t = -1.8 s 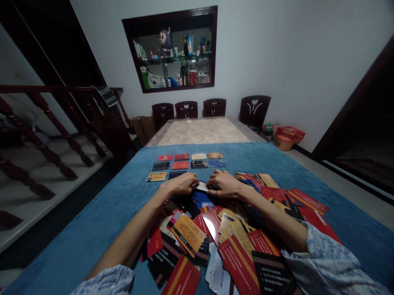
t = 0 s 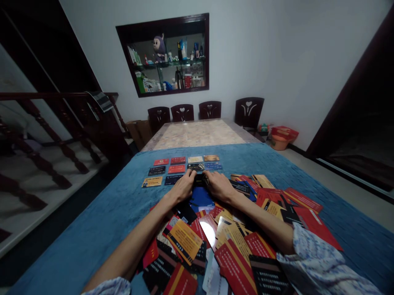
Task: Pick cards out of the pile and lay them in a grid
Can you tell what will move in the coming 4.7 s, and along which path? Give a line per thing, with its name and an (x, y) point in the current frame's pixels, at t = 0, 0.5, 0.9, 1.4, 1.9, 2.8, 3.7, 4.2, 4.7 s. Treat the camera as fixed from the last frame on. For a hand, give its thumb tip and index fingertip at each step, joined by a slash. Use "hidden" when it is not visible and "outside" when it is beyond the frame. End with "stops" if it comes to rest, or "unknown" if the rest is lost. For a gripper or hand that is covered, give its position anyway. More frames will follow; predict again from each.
black card with gold emblem: (200, 177) (201, 176) (202, 176) (200, 177) (197, 169) (195, 165) (196, 165) (198, 165) (199, 167)
left hand: (189, 186)/(197, 179) (189, 186)/(200, 172) (190, 187)/(200, 170) (189, 187)/(199, 174) (186, 179)/(194, 170) (187, 172)/(192, 167) (187, 174)/(193, 168) (187, 171)/(191, 168) (191, 171)/(195, 170)
right hand: (211, 183)/(204, 175) (210, 184)/(204, 171) (210, 184)/(205, 170) (208, 185)/(206, 174) (206, 178)/(203, 168) (202, 170)/(201, 165) (204, 171)/(201, 166) (206, 170)/(204, 165) (227, 169)/(225, 170)

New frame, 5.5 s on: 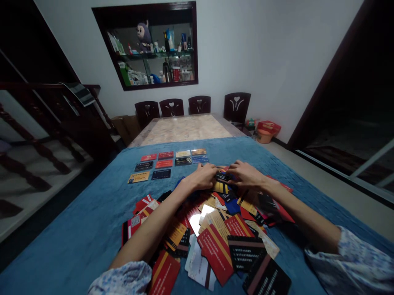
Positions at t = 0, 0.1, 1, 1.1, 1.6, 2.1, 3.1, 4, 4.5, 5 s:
black card with white text: (222, 177) (222, 178) (223, 181) (223, 181) (222, 175) (222, 172) (221, 171) (220, 173) (211, 175) (194, 176)
left hand: (212, 181)/(219, 177) (212, 183)/(221, 178) (213, 185)/(220, 182) (213, 185)/(220, 182) (210, 177)/(216, 179) (210, 177)/(220, 167) (212, 178)/(216, 166) (210, 179)/(214, 172) (201, 182)/(205, 175) (183, 184)/(189, 175)

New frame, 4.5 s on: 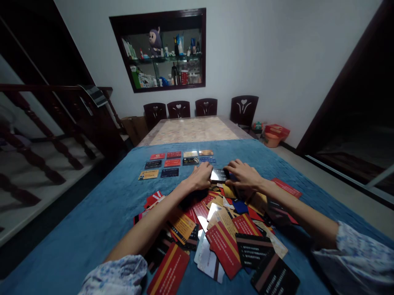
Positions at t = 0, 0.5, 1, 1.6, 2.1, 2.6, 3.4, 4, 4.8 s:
black card with white text: (219, 175) (200, 175) (180, 172) (157, 163) stops
left hand: (209, 181)/(213, 174) (191, 182)/(197, 174) (171, 178)/(178, 170) (153, 172)/(158, 163) (145, 170)/(150, 165) (144, 170)/(150, 169) (144, 170)/(153, 164) (151, 163)/(156, 160) (191, 171)/(197, 168)
right hand: (227, 182)/(224, 171) (210, 182)/(207, 173) (189, 178)/(188, 169) (166, 171)/(167, 163) (159, 169)/(160, 162) (160, 168)/(160, 164) (160, 168)/(159, 163) (173, 161)/(173, 159) (215, 166)/(213, 166)

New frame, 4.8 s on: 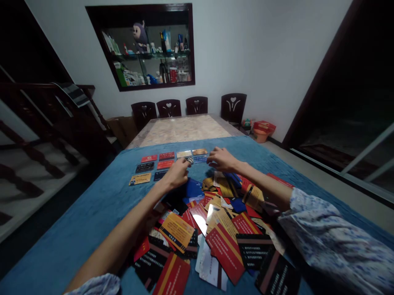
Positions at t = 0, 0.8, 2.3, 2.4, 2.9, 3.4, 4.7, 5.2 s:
gold card: hidden (222, 180) (216, 181) (216, 180) (212, 174) (211, 172) (209, 171) (208, 168)
left hand: (185, 172)/(191, 168) (218, 194)/(223, 194) (207, 181)/(211, 185) (206, 179)/(211, 183) (200, 176)/(210, 175) (199, 176)/(207, 171) (200, 178)/(206, 167) (201, 176)/(206, 166)
right hand: (210, 165)/(208, 165) (229, 179)/(221, 184) (223, 179)/(220, 181) (222, 177)/(220, 180) (221, 171)/(216, 171) (222, 172)/(215, 168) (218, 175)/(212, 163) (216, 174)/(211, 162)

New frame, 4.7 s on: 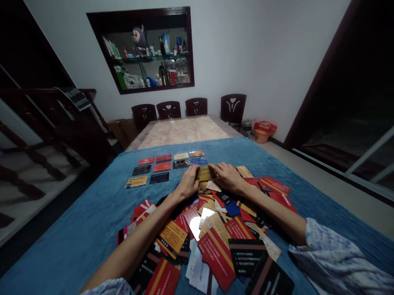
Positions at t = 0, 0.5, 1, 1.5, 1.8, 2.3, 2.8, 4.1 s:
gold card: (205, 174) (204, 170) (201, 160) (198, 152) stops
left hand: (196, 181)/(202, 170) (197, 179)/(202, 169) (194, 169)/(198, 161) (191, 159)/(194, 155) (191, 157)/(194, 154) (191, 158)/(194, 158) (191, 159)/(194, 156) (195, 156)/(198, 151)
right hand: (214, 178)/(208, 166) (212, 177)/(207, 165) (210, 167)/(206, 158) (206, 156)/(203, 153) (203, 155)/(202, 152) (204, 158)/(201, 154) (203, 158)/(202, 155) (214, 152)/(208, 149)

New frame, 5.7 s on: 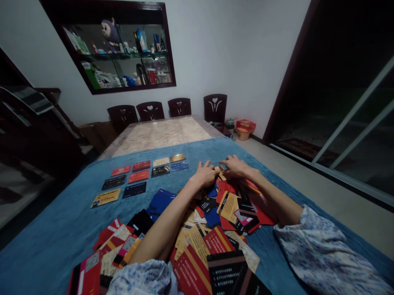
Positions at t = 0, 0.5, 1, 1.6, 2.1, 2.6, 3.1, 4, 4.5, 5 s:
tan card with dark stripe: (219, 170) (215, 171) (212, 172) (214, 171) (215, 168) (213, 167) (212, 165) (212, 161) (211, 161) (199, 169)
left hand: (213, 175)/(220, 176) (208, 173)/(214, 170) (205, 173)/(210, 172) (207, 170)/(211, 169) (202, 169)/(208, 169) (201, 169)/(207, 167) (204, 167)/(209, 161) (202, 164)/(207, 158) (205, 169)/(205, 159) (188, 176)/(191, 168)
right hand: (222, 171)/(219, 167) (217, 175)/(219, 173) (208, 178)/(214, 175) (221, 175)/(213, 173) (222, 170)/(220, 171) (222, 165)/(221, 167) (222, 165)/(218, 160) (220, 165)/(217, 156) (216, 167)/(214, 155) (203, 174)/(204, 167)

